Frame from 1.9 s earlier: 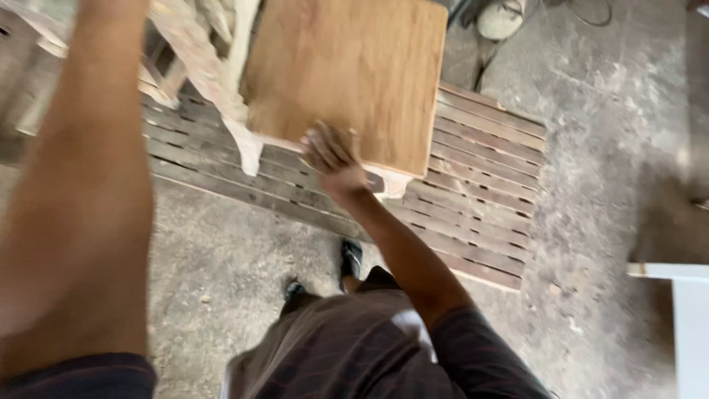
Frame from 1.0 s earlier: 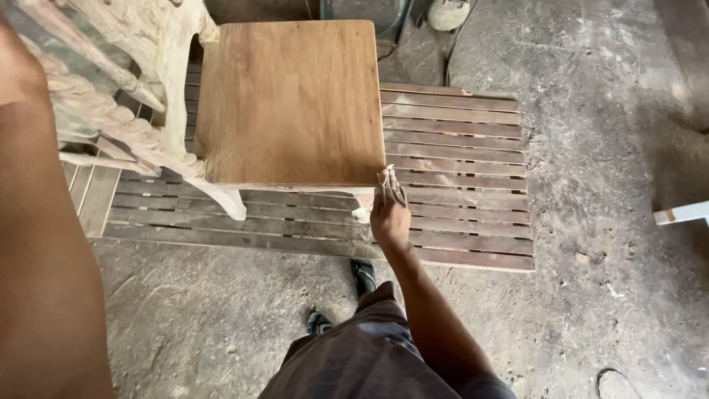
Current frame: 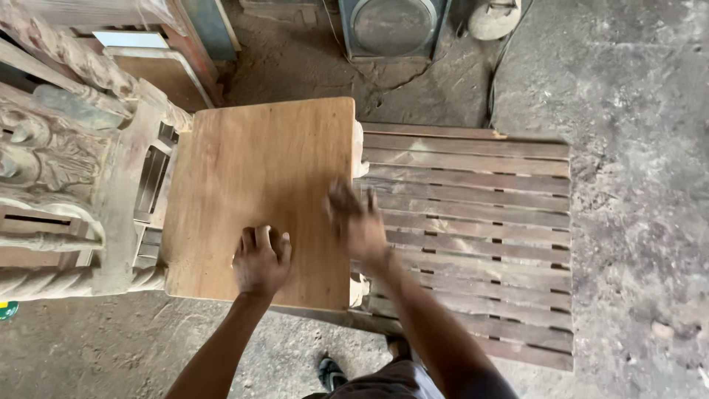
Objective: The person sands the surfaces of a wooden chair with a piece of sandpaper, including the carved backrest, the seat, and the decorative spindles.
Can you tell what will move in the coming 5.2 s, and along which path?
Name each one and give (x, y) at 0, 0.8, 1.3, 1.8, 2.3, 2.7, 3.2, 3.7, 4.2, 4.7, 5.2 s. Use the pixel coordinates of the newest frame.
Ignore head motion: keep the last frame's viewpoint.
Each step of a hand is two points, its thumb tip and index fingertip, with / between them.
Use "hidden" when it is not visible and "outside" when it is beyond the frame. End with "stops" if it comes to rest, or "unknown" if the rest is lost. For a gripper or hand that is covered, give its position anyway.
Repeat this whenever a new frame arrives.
carved wooden chair: (194, 194) (194, 194) (194, 194) (194, 194) (194, 194) (194, 194) (194, 194) (194, 194) (140, 221) outside (16, 398)
folded reddish sandpaper: (341, 199) (344, 172) (354, 112) (337, 84) (270, 106) (343, 102) (359, 271) (296, 269) outside outside outside
worn crumpled sandpaper scrap: hidden (231, 263) (228, 255) (226, 248) (229, 255) (229, 251) hidden hidden hidden hidden hidden
left hand: (285, 237)/(269, 231) (283, 236)/(266, 228) (281, 235)/(263, 228) (279, 231)/(262, 230) (282, 234)/(266, 231) (284, 230)/(267, 227) (283, 245)/(275, 242) outside (41, 237)/(25, 213) (99, 298)/(61, 278) outside
right hand: (336, 222)/(329, 199) (339, 143)/(338, 128) (346, 125)/(351, 137) (331, 94)/(332, 84) (269, 109)/(273, 112) (333, 125)/(331, 104) (357, 290)/(347, 281) (297, 279)/(289, 260) outside outside outside

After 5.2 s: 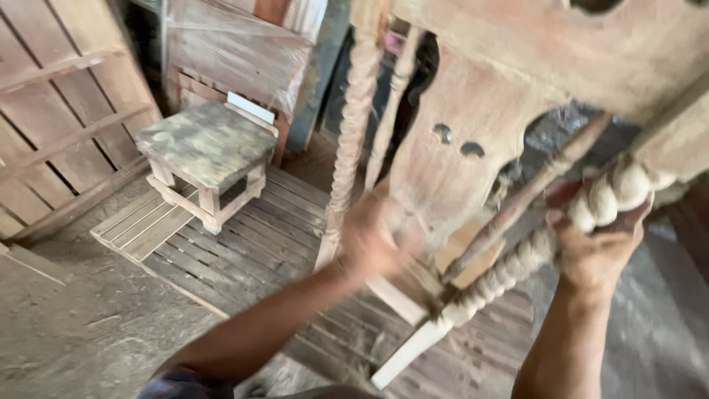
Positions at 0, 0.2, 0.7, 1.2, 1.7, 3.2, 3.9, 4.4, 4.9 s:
carved wooden chair: (443, 199) (428, 232) (406, 242) (485, 242) (485, 242) (428, 177) (425, 194) (418, 206) (419, 224)
folded reddish sandpaper: (582, 199) (562, 196) (578, 216) (589, 232) (370, 300) (331, 220) (331, 225) (321, 272) (472, 335)
left hand: (410, 222)/(404, 207) (375, 110)/(337, 90) unknown
right hand: (559, 207)/(597, 186) (573, 205)/(596, 178) (560, 166)/(558, 175) (586, 210)/(558, 214) (379, 322)/(382, 299) (327, 217)/(316, 211) (324, 222)/(321, 223) (314, 271)/(309, 265) (483, 335)/(473, 315)

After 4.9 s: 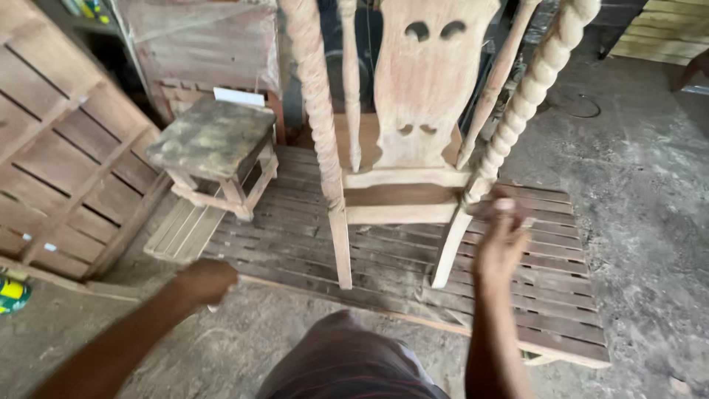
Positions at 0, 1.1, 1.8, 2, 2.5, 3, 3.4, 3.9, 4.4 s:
carved wooden chair: (415, 122) (400, 105) (398, 101) (395, 101) (400, 99) (399, 96) (400, 97) (400, 96) (398, 87)
folded reddish sandpaper: (493, 207) (330, 145) (330, 126) (324, 138) (341, 136) (327, 141) (322, 131) (317, 139) (324, 123)
left hand: (235, 285)/(236, 287) (293, 1)/outside (288, 1)/outside (289, 0)/outside outside outside outside outside outside
right hand: (502, 202)/(490, 190) (329, 125)/(309, 130) (323, 117)/(308, 126) (323, 124)/(309, 114) (327, 122)/(308, 130) (328, 138)/(317, 145) (320, 121)/(309, 107) (310, 135)/(299, 128) (314, 111)/(308, 100)

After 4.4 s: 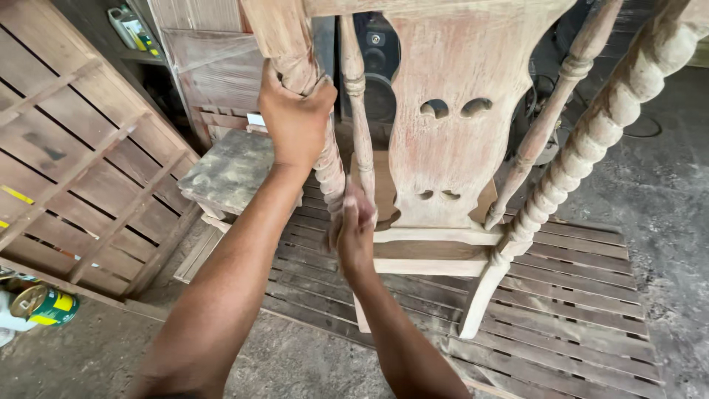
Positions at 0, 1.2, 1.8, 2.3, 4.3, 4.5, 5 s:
carved wooden chair: (443, 166) (437, 177) (455, 174) (456, 170) hidden (512, 193) (521, 176)
folded reddish sandpaper: (359, 202) (352, 213) (358, 176) (366, 239) (338, 176) (329, 171) (327, 180)
left hand: (326, 78)/(305, 60) (330, 86)/(305, 64) (331, 94)/(312, 64) (330, 94)/(304, 66) (357, 192)/(337, 157) (348, 189)/(335, 157) (350, 185)/(331, 159)
right hand: (349, 192)/(342, 175) (346, 200)/(349, 179) (347, 170)/(339, 152) (362, 249)/(349, 235) unknown

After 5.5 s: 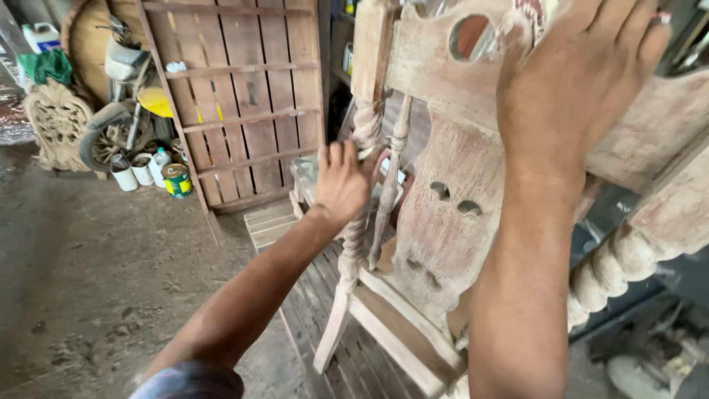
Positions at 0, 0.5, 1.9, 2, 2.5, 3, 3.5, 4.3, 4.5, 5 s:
carved wooden chair: (441, 238) (445, 237) (450, 233) (448, 235) (445, 238) (443, 239) (443, 230) (441, 228) (444, 226) (444, 222)
folded reddish sandpaper: (368, 155) (361, 159) (374, 143) (380, 125) (365, 176) (391, 159) (392, 148) (401, 124) (398, 150) (375, 114)
worn crumpled sandpaper scrap: (532, 17) (535, 3) outside (546, 1) outside (534, 4) outside stops
left hand: (363, 175)/(378, 150) (368, 171)/(377, 143) (375, 159)/(386, 126) (377, 146)/(391, 115) (370, 179)/(384, 153) (392, 174)/(400, 152) (382, 160)/(404, 143) (405, 139)/(414, 110) (388, 160)/(390, 143) (375, 128)/(386, 95)
right hand: (525, 51)/outside (529, 49)/outside (532, 39)/(591, 5) (532, 39)/(591, 7) (518, 37)/(580, 2) (510, 36)/(579, 5) (504, 35)/outside (503, 35)/outside (503, 27)/outside (501, 33)/outside

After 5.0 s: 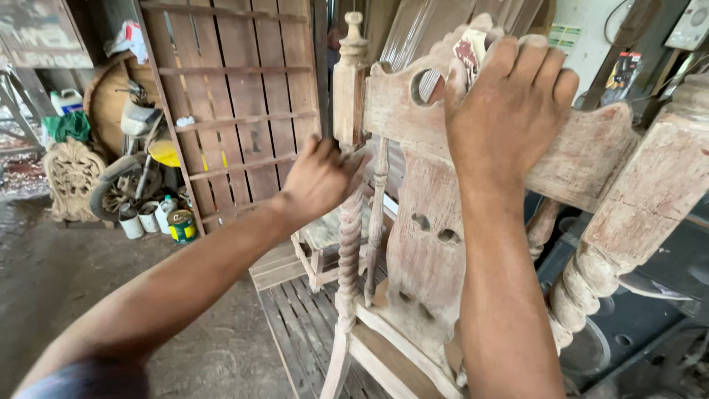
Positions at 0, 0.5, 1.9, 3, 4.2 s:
carved wooden chair: (427, 264) (425, 269) (456, 243) stops
folded reddish sandpaper: (354, 163) (345, 172) (295, 238) (206, 281) (370, 211)
worn crumpled sandpaper scrap: (469, 55) (459, 52) (378, 225) (183, 334) hidden
left hand: (355, 176)/(364, 144) (351, 174)/(355, 146) (270, 239)/(290, 230) (188, 292)/(210, 308) unknown
right hand: (455, 86)/(508, 52) (448, 78)/(497, 50) (383, 236)/(399, 224) (269, 361)/(273, 364) (356, 229)/(383, 191)

